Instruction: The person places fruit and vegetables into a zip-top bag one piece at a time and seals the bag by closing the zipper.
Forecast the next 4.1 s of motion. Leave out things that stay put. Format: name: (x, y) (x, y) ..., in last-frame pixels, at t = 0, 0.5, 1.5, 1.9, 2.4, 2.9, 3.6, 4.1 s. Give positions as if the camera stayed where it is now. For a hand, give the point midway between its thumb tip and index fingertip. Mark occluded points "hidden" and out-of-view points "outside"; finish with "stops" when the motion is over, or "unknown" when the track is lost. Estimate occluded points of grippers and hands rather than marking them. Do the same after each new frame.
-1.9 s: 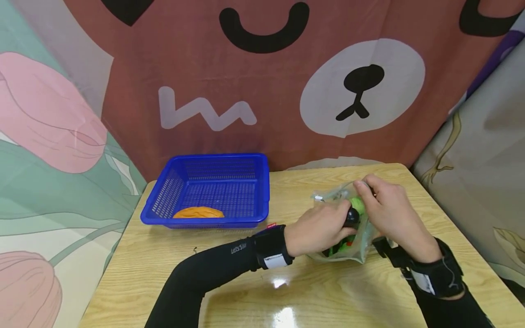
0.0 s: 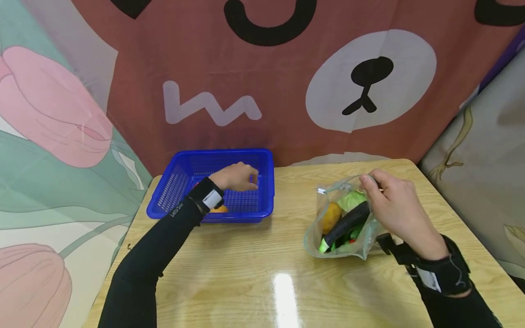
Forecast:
orange ridged papaya: (217, 210) (210, 208) (219, 193) (234, 177) (260, 172) (293, 189) (349, 228) (356, 216)
left hand: (259, 189) (218, 207) (229, 195) (244, 178) (267, 176) (305, 191) (359, 227) (362, 210)

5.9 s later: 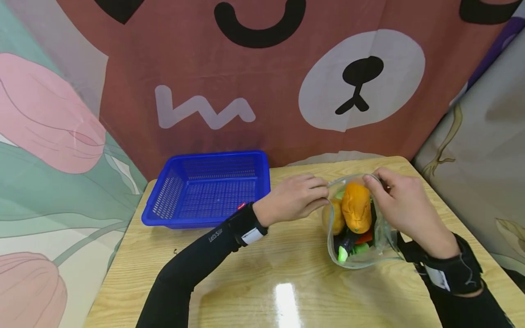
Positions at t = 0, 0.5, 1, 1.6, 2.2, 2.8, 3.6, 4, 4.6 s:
clear zip-top bag: (358, 223) (353, 225) (330, 219) (317, 235) (315, 244) (313, 243) (308, 248) stops
orange ridged papaya: (356, 206) (354, 212) (330, 205) (313, 205) (303, 215) (292, 219) (298, 215) (299, 217) (302, 222)
long dark eggplant with green stem: (348, 241) (340, 242) (322, 231) (329, 231) hidden hidden hidden hidden hidden
left hand: (330, 202) (323, 193) (299, 174) (273, 181) (278, 195) (269, 200) (247, 213) (244, 218) (243, 220)
right hand: (373, 186) (377, 185) (371, 234) (380, 184) (309, 184) (274, 195) (326, 195) (337, 189) (355, 184)

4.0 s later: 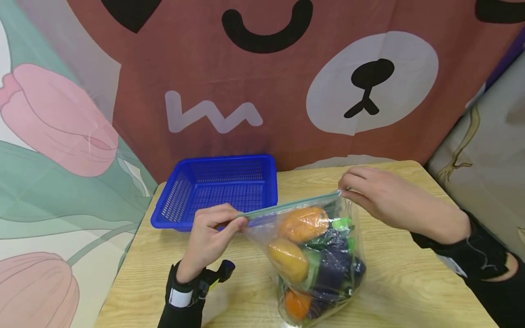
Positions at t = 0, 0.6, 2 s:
right hand: (344, 196) (362, 191) unknown

